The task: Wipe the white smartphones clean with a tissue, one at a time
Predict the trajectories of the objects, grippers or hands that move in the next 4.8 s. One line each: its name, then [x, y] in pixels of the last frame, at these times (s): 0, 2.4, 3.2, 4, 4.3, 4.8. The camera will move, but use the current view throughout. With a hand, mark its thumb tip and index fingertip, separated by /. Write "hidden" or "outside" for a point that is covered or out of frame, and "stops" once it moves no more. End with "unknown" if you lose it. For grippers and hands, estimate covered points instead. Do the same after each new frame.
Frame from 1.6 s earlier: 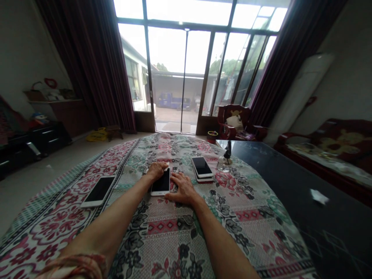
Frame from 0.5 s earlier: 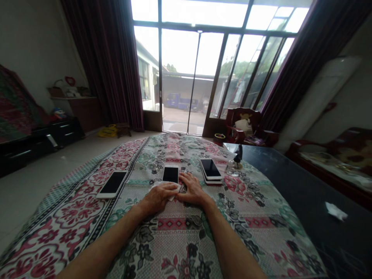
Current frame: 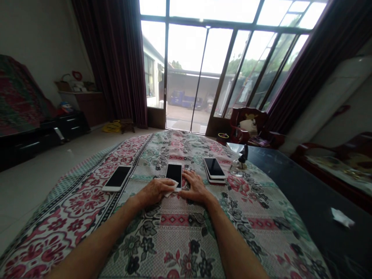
white tissue: [171, 187] [168, 167] [165, 181] [172, 164] [174, 165] [178, 166]
left hand: [168, 190]/[178, 194] [168, 168]/[171, 171] [164, 190]/[168, 189] [171, 166]/[173, 167] [179, 168]/[181, 168] [178, 169]/[181, 170]

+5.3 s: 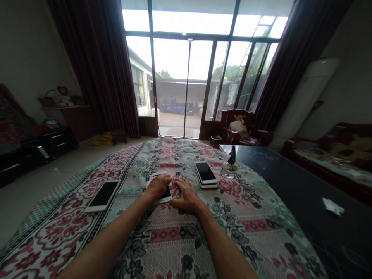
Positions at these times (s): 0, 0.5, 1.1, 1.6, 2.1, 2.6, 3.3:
white tissue: [164, 177] [159, 192] [167, 181] [176, 176] [178, 174] [165, 182] [170, 175]
left hand: [167, 183]/[174, 183] [151, 179]/[158, 174] [152, 186]/[153, 178] [166, 200]/[163, 176] [157, 199]/[159, 178] [157, 201]/[157, 177] [155, 198]/[157, 174]
right hand: [170, 203]/[172, 183] [168, 194]/[168, 177] [174, 184]/[174, 183] [181, 179]/[180, 178] [184, 178]/[182, 173] [167, 189]/[163, 189] [174, 179]/[170, 179]

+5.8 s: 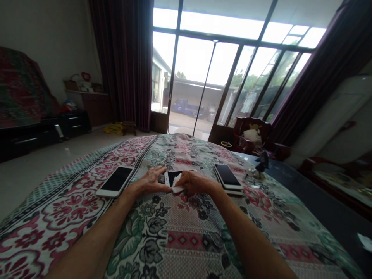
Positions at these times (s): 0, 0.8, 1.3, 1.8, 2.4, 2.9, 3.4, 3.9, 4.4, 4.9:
white tissue: [177, 184] [170, 175] [181, 180] [195, 165] [185, 170] [186, 172] [185, 168] [185, 170] [186, 173] [174, 176]
right hand: [185, 186]/[177, 193] [175, 177]/[168, 179] [189, 182]/[181, 186] [201, 166]/[194, 165] [191, 173]/[186, 174] [191, 174]/[187, 174] [192, 171]/[184, 168] [191, 173]/[185, 172] [192, 175]/[185, 175] [175, 189]/[173, 182]

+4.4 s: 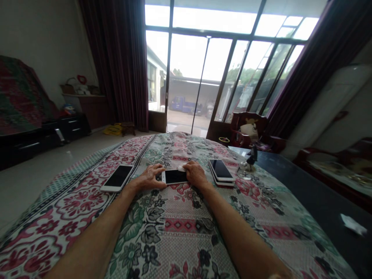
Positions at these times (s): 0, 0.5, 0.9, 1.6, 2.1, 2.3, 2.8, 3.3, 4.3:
white tissue: [182, 168] [170, 171] [170, 174] [191, 169] [194, 172] [195, 174] [196, 174] [196, 174] [202, 172]
left hand: [163, 185]/[166, 171] [163, 186]/[165, 171] [164, 186]/[165, 172] [163, 184]/[165, 169] [163, 182]/[164, 168] [163, 182]/[165, 169] [163, 185]/[163, 167] [179, 189]/[176, 169] [178, 185]/[176, 171]
right hand: [188, 170]/[181, 170] [172, 183]/[170, 177] [172, 183]/[171, 181] [194, 172]/[189, 170] [195, 181]/[189, 175] [197, 183]/[190, 174] [197, 184]/[191, 174] [198, 184]/[191, 174] [205, 176]/[200, 170]

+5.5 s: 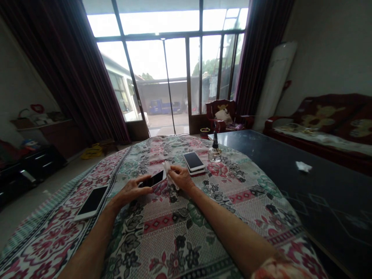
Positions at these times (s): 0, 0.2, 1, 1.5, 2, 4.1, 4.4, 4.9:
white tissue: [169, 170] [169, 169] [166, 169] [163, 169] [160, 171] [160, 165] [165, 164] [167, 165]
right hand: [169, 172]/[165, 172] [168, 170]/[164, 168] [165, 168]/[163, 167] [163, 168]/[160, 169] [161, 171]/[156, 172] [163, 167]/[158, 167] [167, 166]/[163, 166] [170, 165]/[165, 165]

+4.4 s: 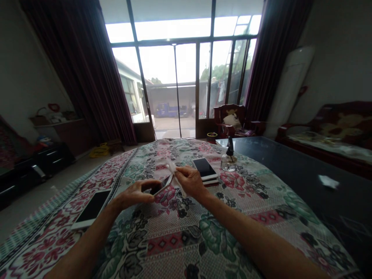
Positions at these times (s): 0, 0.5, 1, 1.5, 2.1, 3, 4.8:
white smartphone: [161, 186] [162, 186] [156, 192] [162, 194] [164, 191] [164, 192] [167, 194]
white tissue: [174, 170] [176, 171] [175, 179] [173, 189] [175, 183] [161, 185] [154, 183]
left hand: [154, 198]/[163, 186] [158, 197]/[163, 188] [158, 183]/[153, 183] [152, 192]/[155, 184] [152, 194]/[157, 183] [146, 190]/[153, 189] [147, 190]/[155, 184]
right hand: [176, 172]/[171, 172] [179, 172]/[174, 171] [176, 177]/[171, 180] [174, 187]/[173, 194] [176, 179]/[174, 184] [165, 186]/[164, 188] [161, 186]/[154, 189]

